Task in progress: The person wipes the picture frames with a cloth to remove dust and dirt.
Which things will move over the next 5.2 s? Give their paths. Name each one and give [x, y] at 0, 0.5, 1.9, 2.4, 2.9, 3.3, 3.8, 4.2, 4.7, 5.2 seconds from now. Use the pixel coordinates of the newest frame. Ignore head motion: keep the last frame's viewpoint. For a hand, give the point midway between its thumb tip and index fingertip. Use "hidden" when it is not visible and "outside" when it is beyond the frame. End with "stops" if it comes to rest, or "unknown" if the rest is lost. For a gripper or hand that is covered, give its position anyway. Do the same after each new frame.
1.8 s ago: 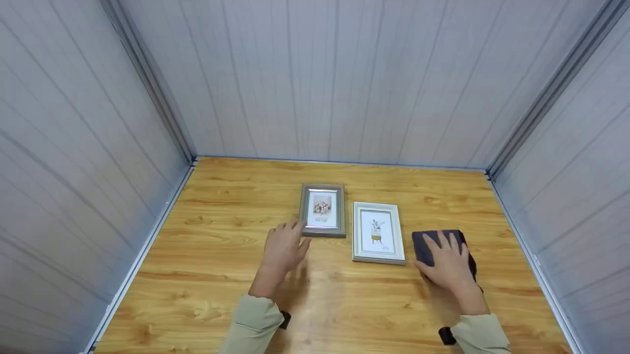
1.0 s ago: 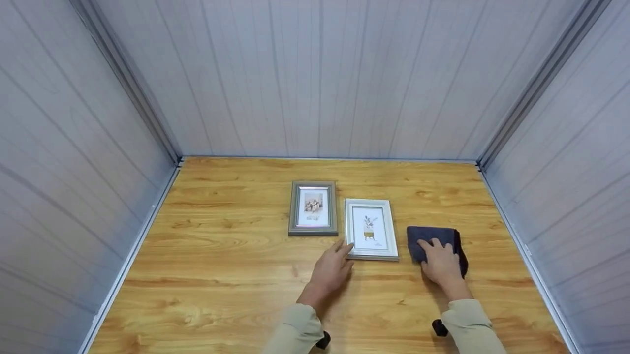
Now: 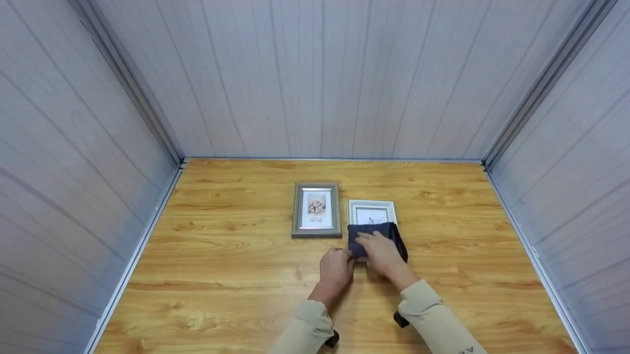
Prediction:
dark navy folded cloth: hidden [376, 223] [388, 220] [388, 221] [391, 224] [400, 247] [395, 237] [397, 242] [398, 247] [393, 233]

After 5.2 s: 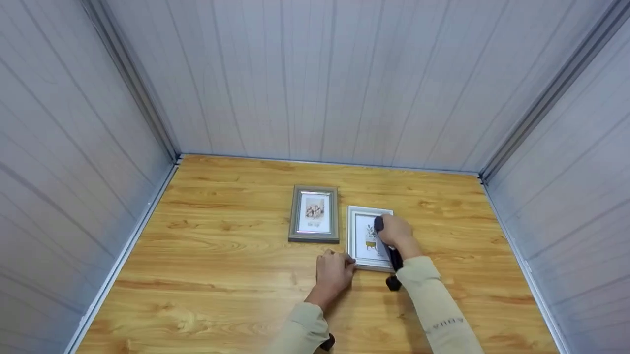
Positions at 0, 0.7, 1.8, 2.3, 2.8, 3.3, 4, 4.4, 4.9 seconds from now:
dark navy folded cloth: [391, 242] [397, 265] [381, 262] [387, 262] [382, 251] [380, 242] [380, 234] [394, 235] [385, 257]
right hand: [379, 230] [380, 253] [360, 267] [367, 267] [354, 257] [358, 245] [354, 230] [369, 232] [356, 256]

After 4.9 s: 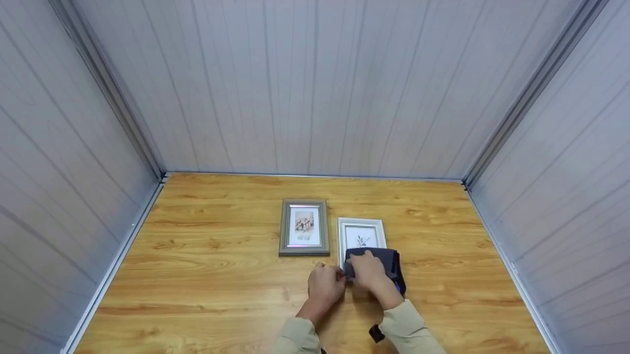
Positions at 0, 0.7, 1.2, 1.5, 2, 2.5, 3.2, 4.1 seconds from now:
dark navy folded cloth: [376, 267] [378, 263] [377, 244] [385, 270] [373, 246] [382, 267] [391, 253] [397, 270]
right hand: [348, 267] [354, 264] [356, 246] [359, 269] [350, 249] [359, 270] [367, 252] [369, 270]

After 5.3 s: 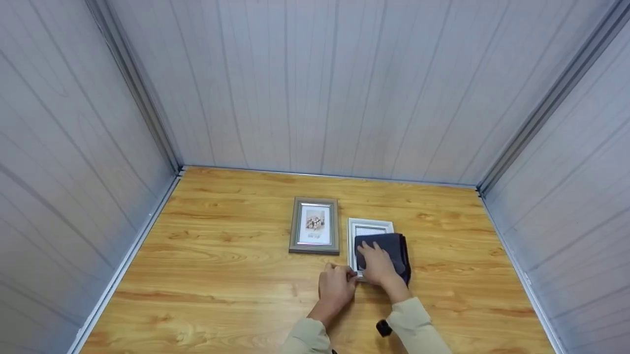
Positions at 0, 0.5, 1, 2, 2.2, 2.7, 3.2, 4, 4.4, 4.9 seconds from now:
dark navy folded cloth: [383, 255] [385, 262] [384, 262] [376, 259] [335, 271] [327, 264] [326, 251] [326, 251] [328, 232] [326, 235]
gray picture frame: [315, 225] [315, 225] [316, 225] [317, 243] stops
left hand: [353, 273] [333, 261] [292, 236] [289, 255] [291, 257] [288, 257] [292, 249] [291, 248] [292, 249] [291, 255]
right hand: [357, 256] [360, 262] [363, 264] [355, 257] [320, 270] [302, 267] [302, 257] [298, 260] [299, 239] [297, 241]

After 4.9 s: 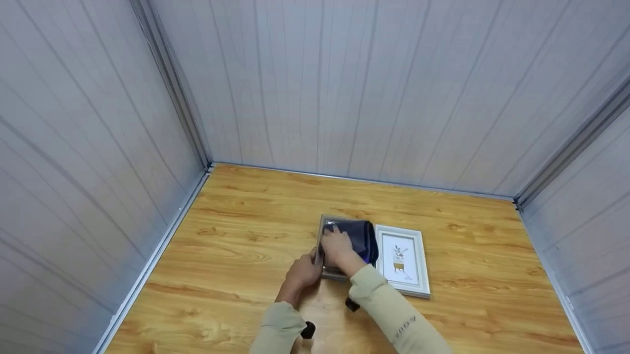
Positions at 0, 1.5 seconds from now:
dark navy folded cloth: [351, 241] [375, 245]
right hand: [322, 245] [345, 243]

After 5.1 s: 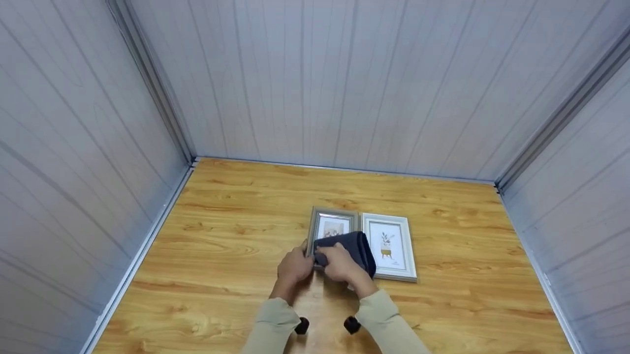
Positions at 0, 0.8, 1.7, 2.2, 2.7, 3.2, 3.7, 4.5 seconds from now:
dark navy folded cloth: [345, 253] [353, 235] [354, 239] [344, 239] [345, 258] [351, 255] [349, 242] [409, 294]
right hand: [319, 251] [323, 232] [326, 238] [318, 239] [315, 254] [320, 249] [322, 243] [394, 275]

